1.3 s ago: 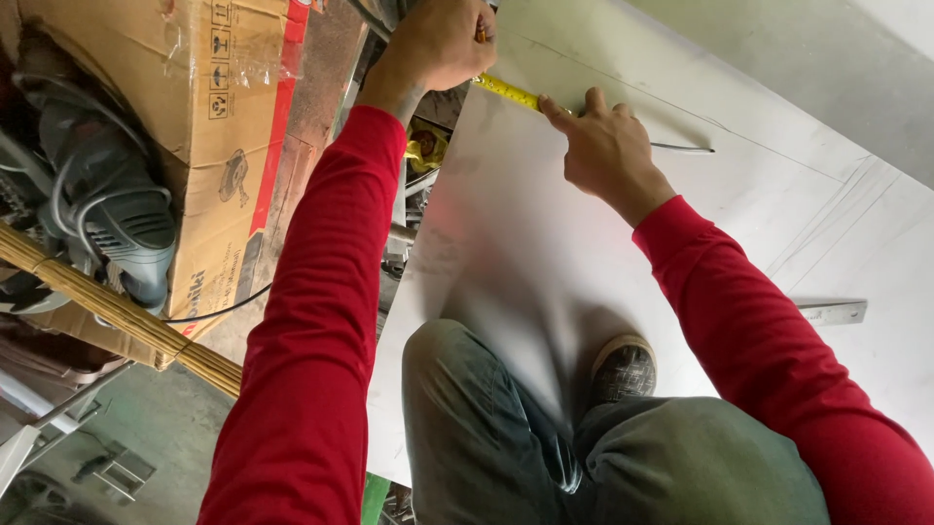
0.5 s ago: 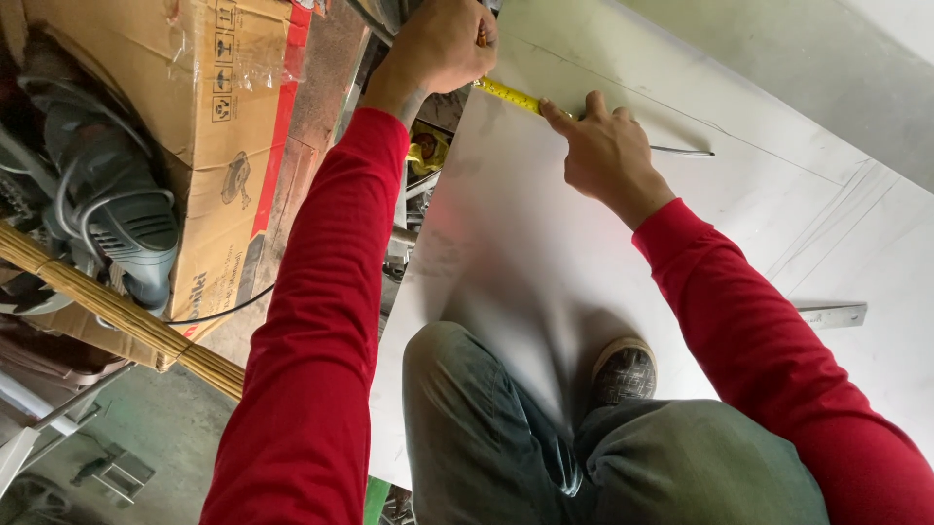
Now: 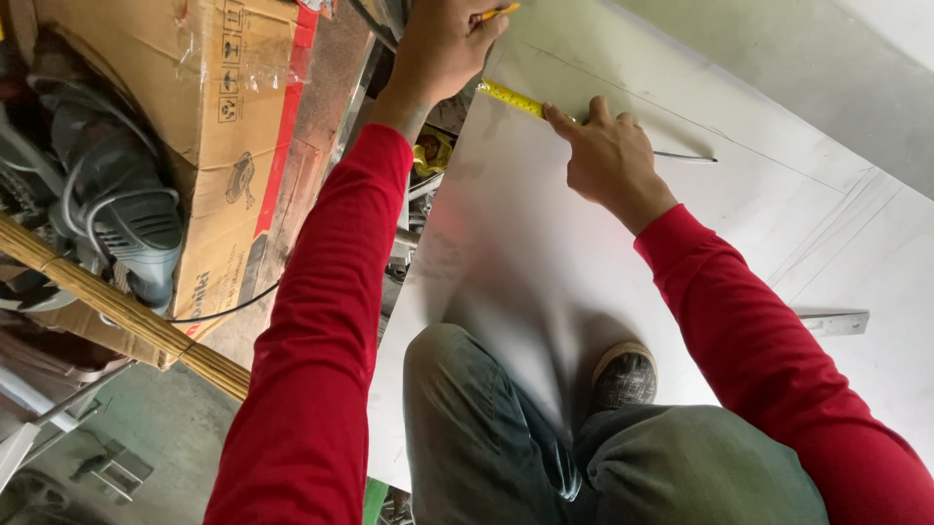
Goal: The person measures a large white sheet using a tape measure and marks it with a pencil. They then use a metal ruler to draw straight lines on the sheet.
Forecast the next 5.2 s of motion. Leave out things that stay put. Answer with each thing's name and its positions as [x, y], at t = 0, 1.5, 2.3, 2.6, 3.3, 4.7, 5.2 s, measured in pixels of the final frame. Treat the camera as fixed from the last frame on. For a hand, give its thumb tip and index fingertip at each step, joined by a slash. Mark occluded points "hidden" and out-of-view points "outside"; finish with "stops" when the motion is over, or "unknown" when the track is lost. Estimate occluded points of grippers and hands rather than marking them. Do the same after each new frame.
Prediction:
yellow tape measure: [521, 102] [529, 104] [529, 105] [525, 100] [549, 116] stops
orange pencil: [498, 12] [510, 52] [511, 59] [496, 26] [487, 100] stops
left hand: [505, 17]/[508, 10] [513, 61]/[494, 81] [514, 61]/[503, 83] [524, 14]/outside [484, 104]/[505, 91] [494, 96]/[500, 91] [495, 99]/[500, 90]
right hand: [586, 151]/[546, 104] [586, 152]/[546, 104] [587, 153]/[547, 106] [584, 153]/[546, 106] [629, 171]/[590, 121] [640, 178]/[603, 129] [642, 177]/[604, 128]

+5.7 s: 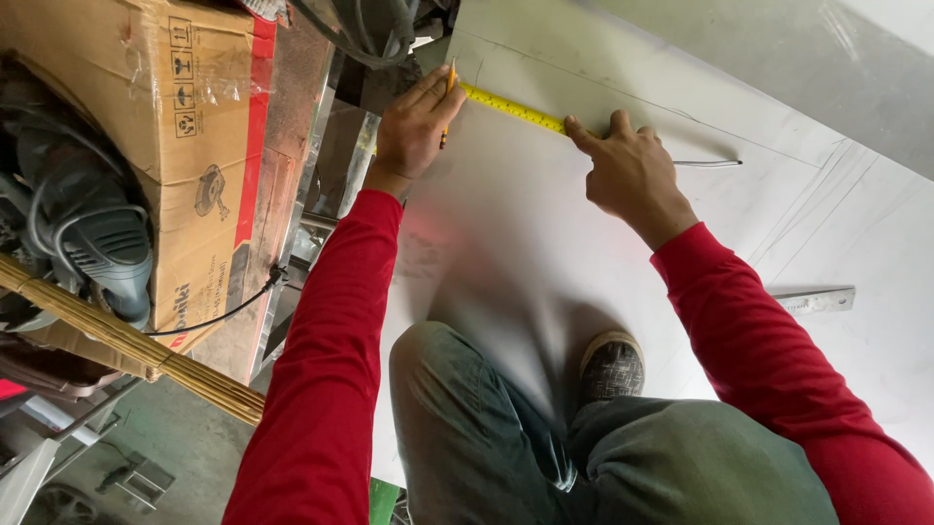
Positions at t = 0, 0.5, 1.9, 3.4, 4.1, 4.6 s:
yellow tape measure: [517, 109] [516, 109] [519, 112] [538, 119] stops
orange pencil: [448, 96] [450, 96] [470, 60] [512, 69] [507, 69] [513, 62]
left hand: [453, 95]/[460, 88] [455, 95]/[461, 88] [486, 55]/[481, 79] [515, 86]/[511, 105] [537, 62]/[542, 37] [517, 78]/[523, 58]

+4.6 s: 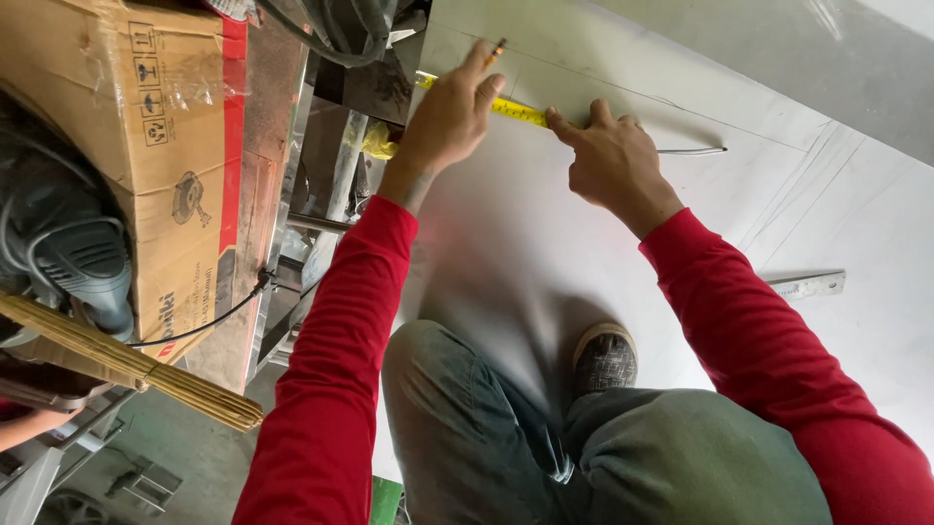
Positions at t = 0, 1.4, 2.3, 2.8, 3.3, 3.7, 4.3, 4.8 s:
yellow tape measure: [518, 111] [516, 111] [530, 115] [531, 116] [524, 111] [531, 114] [551, 121] [550, 120]
orange pencil: [492, 55] [503, 42] [520, 67] [523, 68] [500, 61] [501, 101] stops
left hand: [495, 71]/[502, 51] [517, 71]/[524, 78] [528, 92]/[531, 104] [531, 94]/[535, 104] [516, 60]/[527, 36] [508, 116]/[520, 101] stops
right hand: [586, 157]/[550, 110] [587, 157]/[549, 110] [585, 158]/[548, 111] [587, 158]/[547, 111] [585, 157]/[548, 110] [588, 157]/[550, 111] [661, 183]/[626, 135] [659, 183]/[625, 135]

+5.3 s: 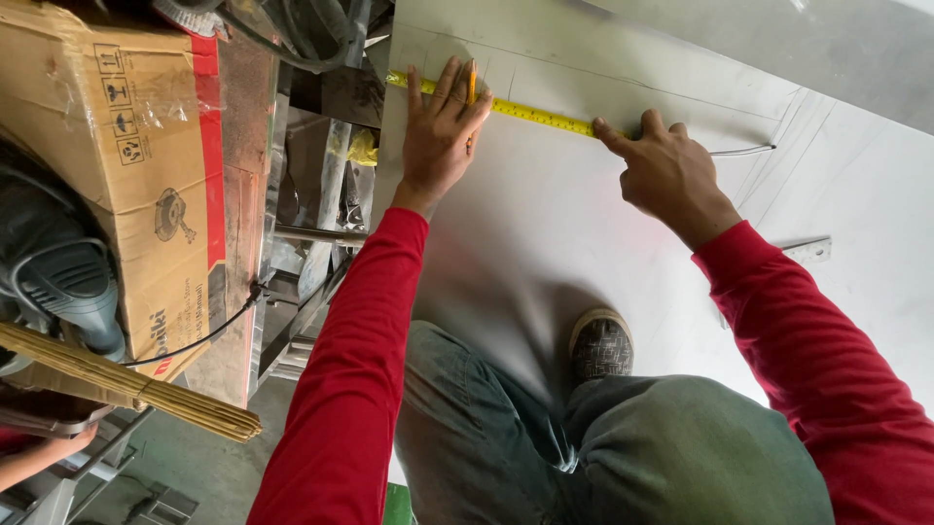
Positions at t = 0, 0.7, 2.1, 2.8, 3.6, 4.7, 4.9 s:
yellow tape measure: [522, 112] [531, 117] [529, 115] [529, 115] [534, 117] [548, 120] [548, 120]
orange pencil: [471, 95] [499, 72] [491, 73] [494, 59] [511, 71] [526, 79] [530, 75]
left hand: [480, 106]/[488, 93] [520, 81]/[522, 91] [517, 65]/[522, 43] [522, 58]/[525, 66] [523, 79]/[534, 86] [526, 93]/[525, 111] [542, 78]/[547, 68]

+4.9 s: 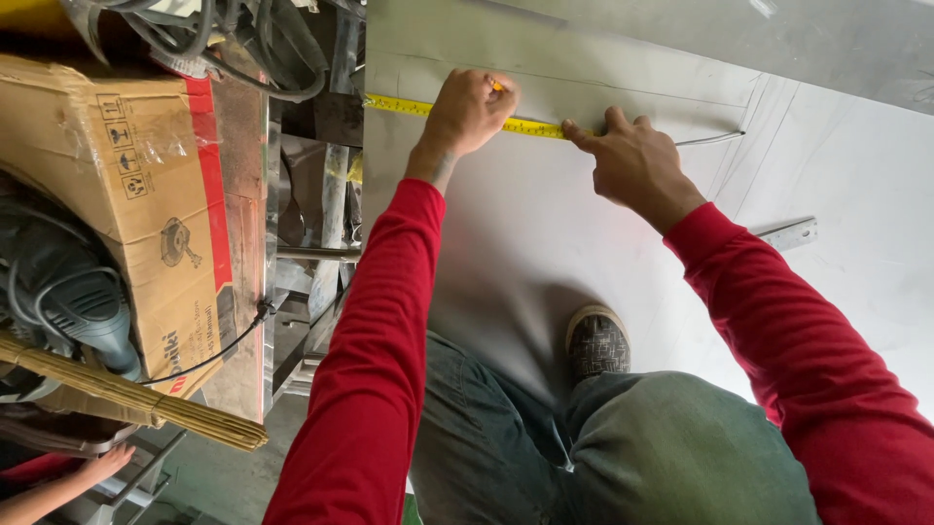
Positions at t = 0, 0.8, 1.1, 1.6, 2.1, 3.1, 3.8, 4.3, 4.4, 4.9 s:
yellow tape measure: [520, 127] [495, 117] [494, 121] [503, 123] [520, 125] [512, 123] [512, 124] [512, 124] [512, 123] [559, 136]
orange pencil: [498, 86] [448, 111] [449, 116] [446, 114] [447, 115] [439, 112] [440, 112] [439, 113] [439, 112] [542, 104]
left hand: [509, 88]/[513, 78] [460, 132]/[462, 108] [460, 132]/[462, 108] [459, 131]/[462, 107] [460, 128]/[462, 109] [426, 135]/[449, 125] [438, 125]/[452, 121] [441, 124]/[453, 121] [441, 125]/[454, 120] [565, 105]/[551, 131]
right hand: [607, 156]/[564, 120] [608, 158]/[564, 120] [609, 158]/[565, 121] [627, 159]/[581, 122] [669, 168]/[625, 130] [665, 169]/[622, 130] [666, 169]/[623, 130] [667, 168]/[621, 129] [666, 168]/[621, 130] [656, 165]/[620, 128]

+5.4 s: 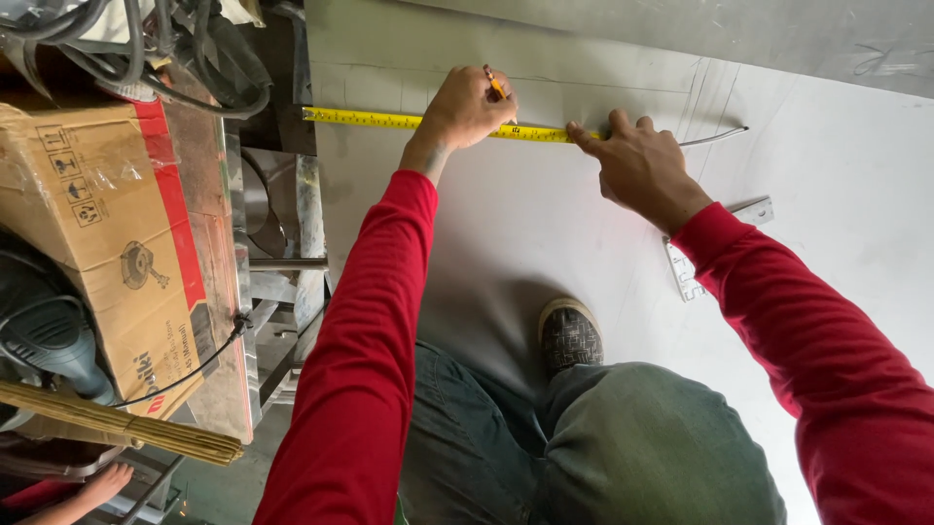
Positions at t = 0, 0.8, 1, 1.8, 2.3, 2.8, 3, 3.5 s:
yellow tape measure: [511, 131] [491, 129] [517, 130] [442, 123] [442, 122] [443, 122] [445, 122] [465, 133]
orange pencil: [496, 86] [486, 46] [511, 76] [523, 94] [523, 91] [535, 92] [528, 89] [486, 204]
left hand: [505, 103]/[499, 121] [514, 42]/[514, 15] [530, 87]/[523, 107] [533, 113]/[542, 120] [532, 115]/[540, 121] [534, 108]/[522, 118] [546, 79]/[547, 68] [500, 201]/[496, 175]

